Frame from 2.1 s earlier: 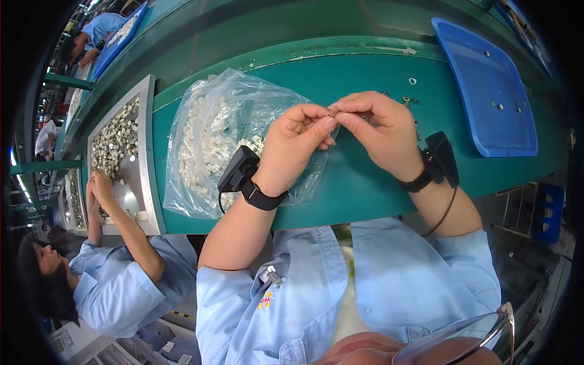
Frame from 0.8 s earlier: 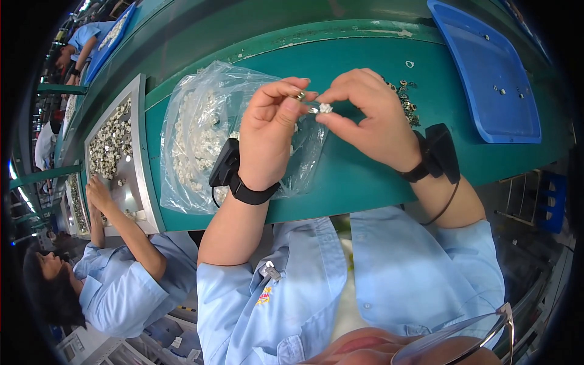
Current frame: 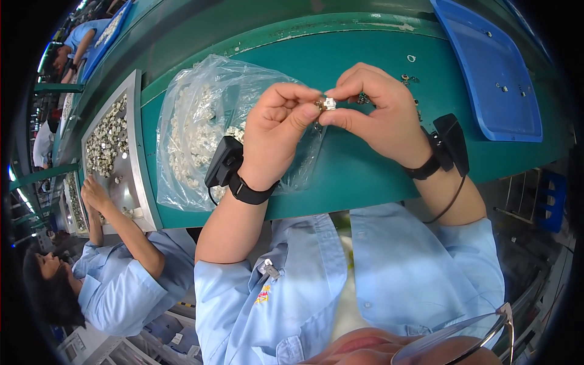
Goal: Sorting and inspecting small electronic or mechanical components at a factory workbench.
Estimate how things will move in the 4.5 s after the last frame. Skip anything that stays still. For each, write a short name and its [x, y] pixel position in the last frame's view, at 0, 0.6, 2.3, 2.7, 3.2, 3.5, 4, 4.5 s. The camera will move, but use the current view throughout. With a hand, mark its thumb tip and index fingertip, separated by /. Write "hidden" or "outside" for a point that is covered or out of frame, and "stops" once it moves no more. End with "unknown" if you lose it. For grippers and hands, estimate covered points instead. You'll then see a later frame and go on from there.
small white plastic insert: hidden hidden [293, 122] [306, 108] [320, 106] [318, 107] [316, 107] hidden
hinged metal disc contact: hidden hidden hidden hidden [341, 104] [342, 100] [338, 100] [328, 95]
left hand: [310, 106]/[313, 88] [316, 113]/[314, 103] [298, 127]/[292, 113] [315, 115]/[309, 110] [323, 108]/[327, 103] [327, 110]/[330, 102] [327, 110]/[330, 95] [317, 109]/[331, 105]
right hand: [330, 119]/[335, 100] [333, 112]/[326, 94] [494, 47]/[482, 36] [361, 93]/[355, 80] [346, 102]/[337, 94] [349, 103]/[339, 96] [338, 104]/[333, 98] [342, 98]/[330, 80]

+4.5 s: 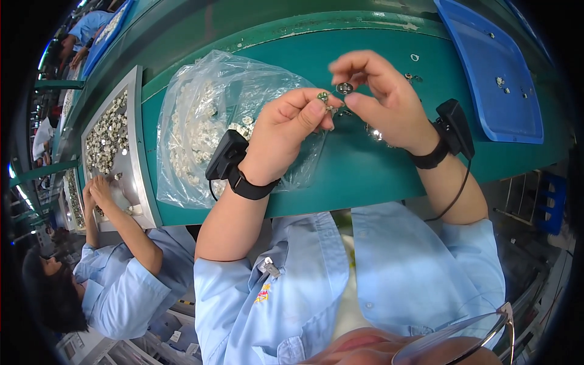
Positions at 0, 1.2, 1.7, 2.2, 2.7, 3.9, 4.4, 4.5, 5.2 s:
small white plastic insert: hidden hidden hidden [339, 83] [349, 87] [325, 100] [326, 107] [329, 105] [332, 111]
hinged metal disc contact: [333, 92] [324, 105] [334, 134] [316, 96] [327, 99] [323, 104] [333, 119] stops
left hand: [322, 106]/[336, 102] [314, 106]/[313, 84] [326, 128]/[334, 102] [302, 96]/[307, 76] [320, 105]/[310, 90] [322, 113]/[315, 98] [327, 116]/[321, 104] [328, 115]/[321, 101] [318, 102]/[327, 110]
right hand: [347, 95]/[335, 77] [339, 106]/[324, 77] [331, 121]/[321, 107] [349, 90]/[337, 69] [351, 100]/[350, 80] [337, 112]/[334, 100] [343, 116]/[331, 106] [343, 117]/[332, 104] [339, 114]/[336, 102]

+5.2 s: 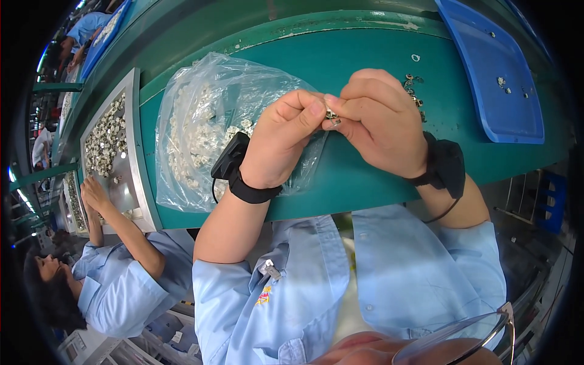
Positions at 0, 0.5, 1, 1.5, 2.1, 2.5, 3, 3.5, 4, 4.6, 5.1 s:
small white plastic insert: [330, 114] [336, 82] hidden hidden hidden hidden hidden hidden hidden hidden hidden
hinged metal disc contact: [334, 120] [337, 85] hidden hidden hidden hidden hidden hidden hidden hidden hidden
small white plastic insert: hidden hidden hidden [296, 110] [316, 110] [315, 108] [313, 105] [310, 101] [323, 111] [335, 97] [328, 104]
hinged metal disc contact: hidden hidden [335, 112] [335, 112] [328, 93] [331, 100] [330, 109] [309, 105] [320, 113] [322, 107] [325, 108]
left hand: [316, 106]/[326, 113] [309, 96]/[315, 93] [295, 138]/[287, 123] [302, 118]/[301, 106] [325, 115]/[324, 100] [322, 109]/[322, 93] [320, 111]/[325, 96] [302, 106]/[302, 81] [309, 111]/[315, 83] [313, 108]/[314, 87] [323, 116]/[320, 97]
right hand: [338, 117]/[335, 105] [352, 87]/[356, 75] [515, 67]/[501, 50] [353, 100]/[348, 91] [347, 96]/[334, 89] [342, 101]/[333, 92] [340, 118]/[336, 101] [329, 128]/[324, 108] [337, 116]/[332, 100] [347, 104]/[333, 86] [341, 111]/[327, 95]

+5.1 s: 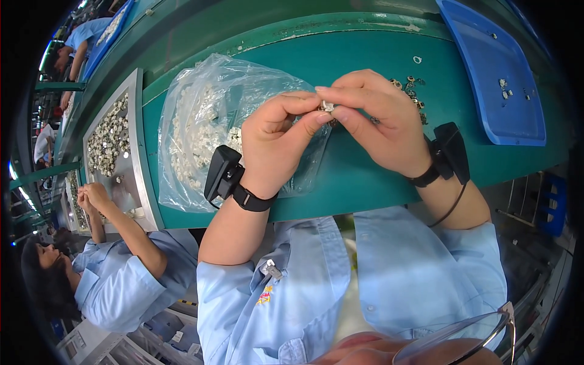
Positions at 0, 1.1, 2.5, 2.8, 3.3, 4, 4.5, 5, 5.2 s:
hinged metal disc contact: hidden hidden hidden [363, 85] [343, 102] [326, 105] [323, 107] [331, 97] [327, 101]
left hand: [323, 118]/[319, 98] [309, 107]/[320, 113] [318, 119]/[325, 110] [328, 116]/[330, 99] [341, 120]/[338, 99] [318, 105]/[336, 108] [309, 100]/[328, 110] [331, 114]/[326, 92] [327, 112]/[324, 90]
right hand: [340, 112]/[327, 97] [327, 127]/[329, 107] [372, 87]/[369, 76] [368, 72]/[358, 61] [354, 82]/[342, 65] [347, 84]/[340, 68] [338, 108]/[323, 90] [341, 93]/[324, 68] [339, 102]/[318, 73]

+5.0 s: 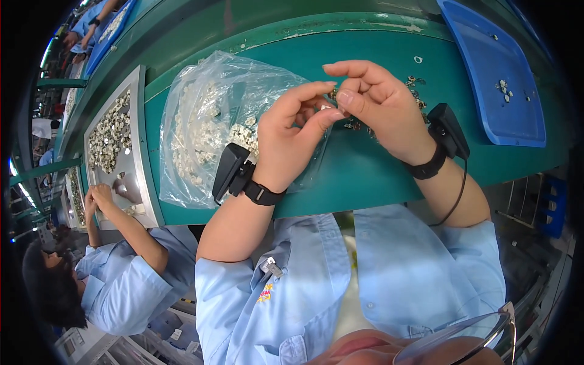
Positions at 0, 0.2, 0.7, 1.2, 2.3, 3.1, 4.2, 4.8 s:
small white plastic insert: hidden hidden hidden [323, 111] [338, 100] [332, 106] [333, 111] [332, 113]
hinged metal disc contact: [335, 96] [332, 100] [320, 101] [320, 111] [326, 102] [336, 111] [327, 109] [329, 116]
left hand: [335, 113]/[330, 90] [331, 111]/[328, 89] [321, 109]/[317, 92] [308, 108]/[305, 94] [322, 114]/[322, 96] [327, 114]/[324, 102] [327, 118]/[322, 103] [327, 122]/[324, 110]
right hand: [345, 92]/[329, 67] [344, 101]/[323, 72] [338, 111]/[320, 77] [330, 117]/[322, 92] [347, 106]/[338, 92] [346, 96]/[338, 105] [340, 118]/[333, 100] [343, 122]/[335, 105]

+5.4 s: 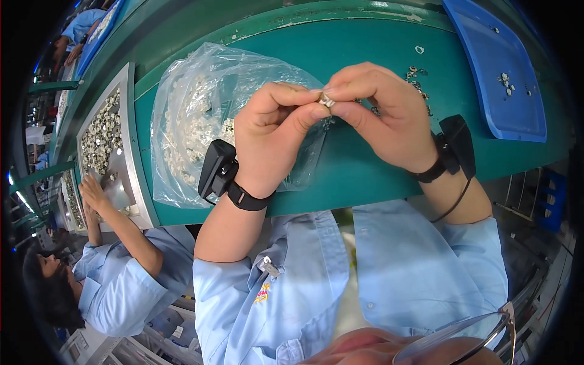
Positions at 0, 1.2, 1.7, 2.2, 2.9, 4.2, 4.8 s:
small white plastic insert: hidden hidden hidden hidden [276, 114] [320, 94] hidden
hinged metal disc contact: hidden hidden hidden hidden hidden [337, 99] [319, 104]
left hand: [321, 111]/[314, 98] [330, 116]/[323, 106] [324, 115]/[317, 105] [315, 100]/[323, 99] [284, 115]/[279, 102] [332, 103]/[327, 78] [312, 97]/[319, 78]
right hand: [342, 110]/[335, 96] [342, 114]/[341, 96] [349, 114]/[335, 107] [334, 115]/[333, 93] [508, 57]/[500, 47] [340, 83]/[331, 84] [327, 110]/[326, 84]

